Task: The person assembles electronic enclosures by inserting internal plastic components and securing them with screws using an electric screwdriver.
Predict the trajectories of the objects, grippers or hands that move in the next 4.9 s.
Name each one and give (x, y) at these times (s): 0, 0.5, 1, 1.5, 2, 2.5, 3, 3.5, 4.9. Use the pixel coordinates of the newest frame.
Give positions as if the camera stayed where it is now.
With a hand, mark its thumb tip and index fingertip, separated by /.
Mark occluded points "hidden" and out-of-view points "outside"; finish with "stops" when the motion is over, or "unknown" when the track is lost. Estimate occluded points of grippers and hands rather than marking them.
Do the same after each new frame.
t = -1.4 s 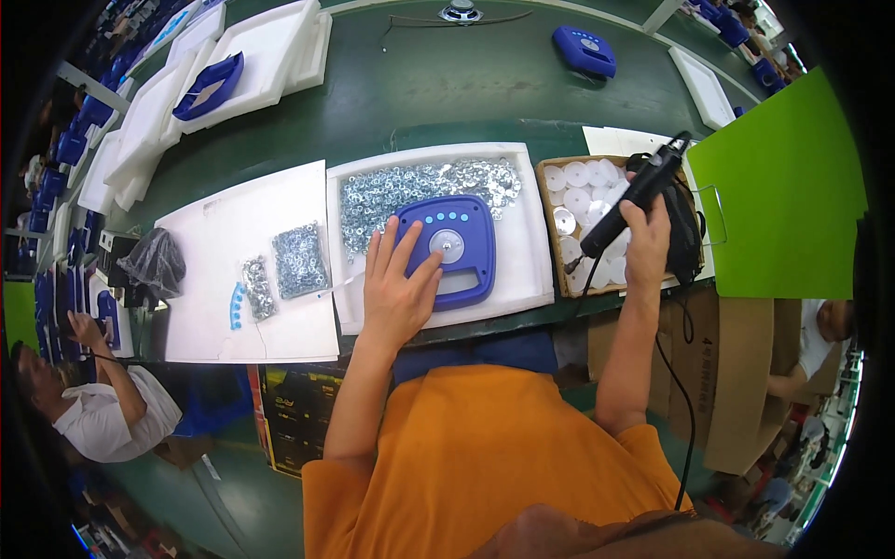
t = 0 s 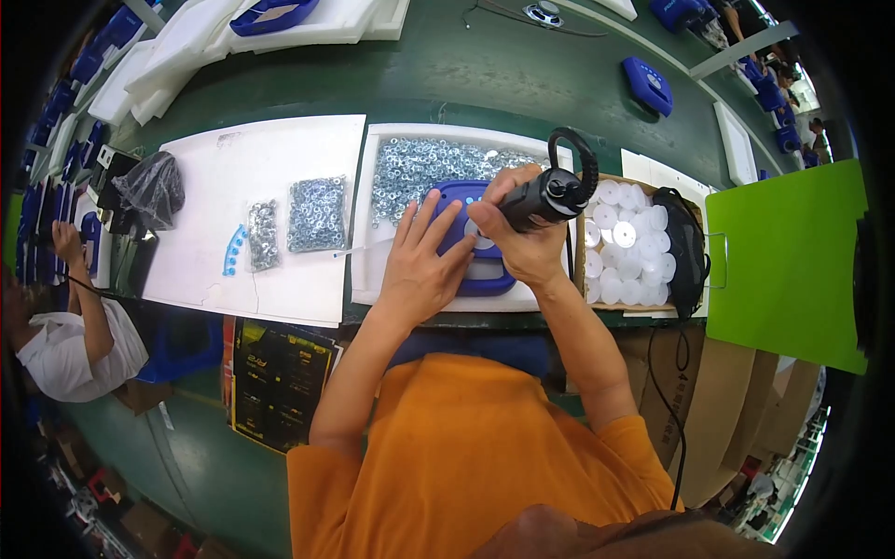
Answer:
black electric screwdriver: (538, 200) (525, 193) (643, 202) (584, 207) (603, 211) stops
blue enclosure with white dial: (473, 235) (477, 237) (496, 236) (520, 235) (538, 231) (570, 179) (587, 77) stops
blue enclosure shell without dial: (274, 13) (274, 13) (274, 13) (274, 13) (274, 13) (274, 13) (274, 13) outside (493, 228)
left hand: (466, 257)/(473, 237) (461, 257)/(473, 236) (455, 258)/(462, 242) (460, 286)/(454, 270) (464, 272)/(453, 258) (473, 234)/(457, 217) (377, 33)/outside (305, 27)/(311, 18) (371, 216)/(384, 227)
right hand: (463, 220)/(491, 199) (459, 218)/(480, 189) (647, 191)/(642, 180) (585, 201)/(602, 189) (550, 225)/(558, 214) (516, 246)/(521, 237) (507, 249)/(511, 241) (503, 252)/(507, 246) (519, 237)/(516, 229)

